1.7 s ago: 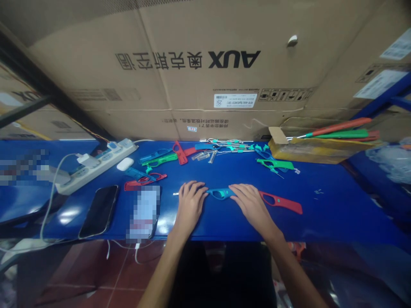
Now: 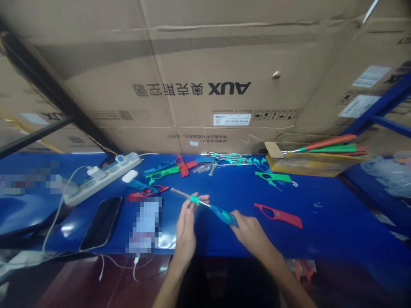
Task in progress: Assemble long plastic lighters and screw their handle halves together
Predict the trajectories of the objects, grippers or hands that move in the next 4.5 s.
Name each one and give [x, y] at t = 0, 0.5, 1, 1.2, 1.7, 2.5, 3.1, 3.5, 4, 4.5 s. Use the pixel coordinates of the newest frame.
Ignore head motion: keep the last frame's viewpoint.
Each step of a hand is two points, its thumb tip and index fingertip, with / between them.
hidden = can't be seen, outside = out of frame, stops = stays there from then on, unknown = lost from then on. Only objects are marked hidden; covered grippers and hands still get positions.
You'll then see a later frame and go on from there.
long blue lighter with metal nozzle: [216, 210] [218, 225] [223, 228] [228, 231] [231, 238] [209, 209] [202, 205] stops
left hand: [189, 207]/[197, 194] [214, 209]/[222, 212] [222, 213]/[230, 218] [226, 215]/[236, 222] [228, 220]/[238, 229] [209, 201]/[211, 194] [202, 202]/[207, 200] [203, 202]/[212, 202] [216, 210]/[210, 198] [211, 207]/[209, 198]
right hand: [233, 223]/[230, 221] [225, 240]/[223, 245] [226, 242]/[225, 246] [229, 247]/[224, 240] [234, 259]/[231, 227] [320, 210]/[322, 215] [220, 222]/[219, 222] [215, 227]/[213, 230] [216, 225]/[213, 230] [215, 231]/[208, 232]

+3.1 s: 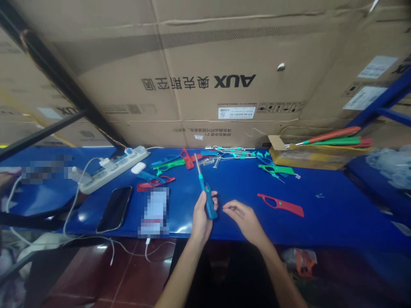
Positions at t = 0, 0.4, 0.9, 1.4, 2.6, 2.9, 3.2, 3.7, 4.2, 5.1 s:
long blue lighter with metal nozzle: [207, 192] [210, 190] [208, 191] [207, 190] [218, 188] [213, 195] stops
small screwdriver: hidden hidden hidden hidden hidden hidden hidden hidden [260, 180] [254, 200]
left hand: [207, 190]/[211, 189] [208, 190]/[216, 191] [220, 198]/[214, 187] [215, 194]/[213, 187] [222, 202]/[205, 185] [240, 216]/[241, 198] [243, 217]/[240, 200] [237, 214]/[244, 206] stops
right hand: [224, 208]/[223, 209] [220, 213]/[217, 216] [220, 211]/[217, 216] [219, 216]/[213, 217] [235, 212]/[233, 205] [244, 216]/[237, 207] [257, 185]/[253, 177] [260, 162]/[260, 161] [261, 176]/[264, 163] [259, 195]/[266, 183]

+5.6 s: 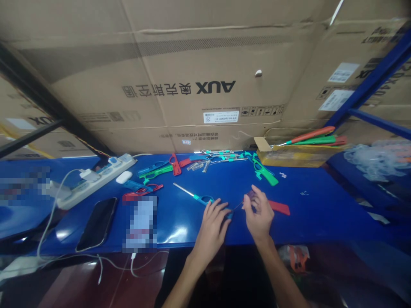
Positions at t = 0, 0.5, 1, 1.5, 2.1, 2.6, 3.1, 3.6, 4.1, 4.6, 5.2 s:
small screwdriver: [242, 204] [241, 206] [234, 208] [237, 212] [236, 218] stops
left hand: [227, 219]/[233, 213] [227, 219]/[233, 213] [227, 220]/[234, 213] [234, 229]/[236, 225] [237, 231]/[236, 227] [237, 231]/[237, 226] [237, 232]/[239, 224] stops
right hand: [246, 199]/[251, 187] [244, 200]/[248, 189] [237, 208]/[237, 198] [237, 211]/[242, 204] [239, 215]/[231, 208] [242, 213]/[235, 204] [239, 214]/[230, 201] [239, 212]/[237, 204] [241, 215]/[231, 204] [237, 215]/[234, 207] [245, 214]/[235, 204]

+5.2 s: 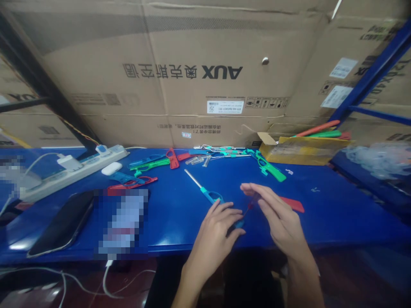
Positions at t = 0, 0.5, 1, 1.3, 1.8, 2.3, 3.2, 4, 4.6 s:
right hand: [256, 202]/[245, 188] [256, 202]/[250, 189] [249, 202]/[248, 189] [253, 205]/[252, 194] [253, 201]/[247, 188] [259, 202]/[249, 195] [253, 202]/[243, 193] [251, 203]/[254, 192] [252, 204]/[241, 193]

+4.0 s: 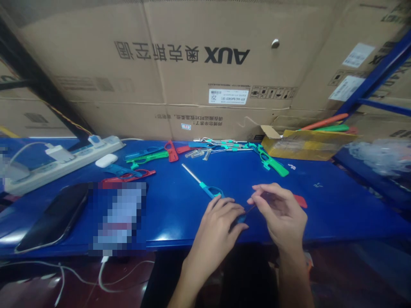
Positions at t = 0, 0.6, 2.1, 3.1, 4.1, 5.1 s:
long blue lighter with metal nozzle: [212, 192] [212, 192] [212, 192] [215, 193] [218, 185] [243, 145]
small screwdriver: [252, 208] [252, 204] [252, 205] [250, 205] hidden [235, 164]
left hand: [249, 226]/[250, 215] [248, 225]/[249, 215] [248, 225]/[249, 215] [251, 230]/[253, 217] [239, 202]/[258, 195] [255, 182]/[263, 174]
right hand: [256, 198]/[261, 187] [258, 198]/[247, 187] [259, 201]/[248, 190] [250, 200]/[250, 195] [229, 164]/[225, 163] [240, 150]/[237, 152]

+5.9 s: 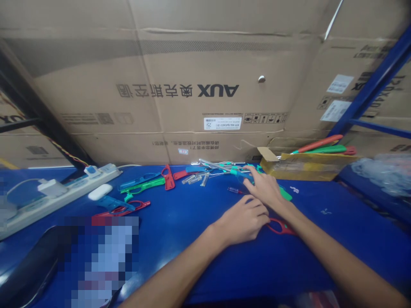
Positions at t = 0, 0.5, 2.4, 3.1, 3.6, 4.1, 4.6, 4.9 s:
long blue lighter with metal nozzle: [242, 175] [243, 173] [339, 150] stops
small screwdriver: [235, 191] [235, 191] [243, 194] [248, 199] [239, 193] stops
left hand: [263, 221]/[268, 223] [264, 222]/[266, 224] [234, 190]/[239, 194] [240, 197]/[243, 202] [202, 173]/[202, 162] [194, 173]/[197, 169] [194, 173]/[197, 165] [190, 172]/[193, 164]

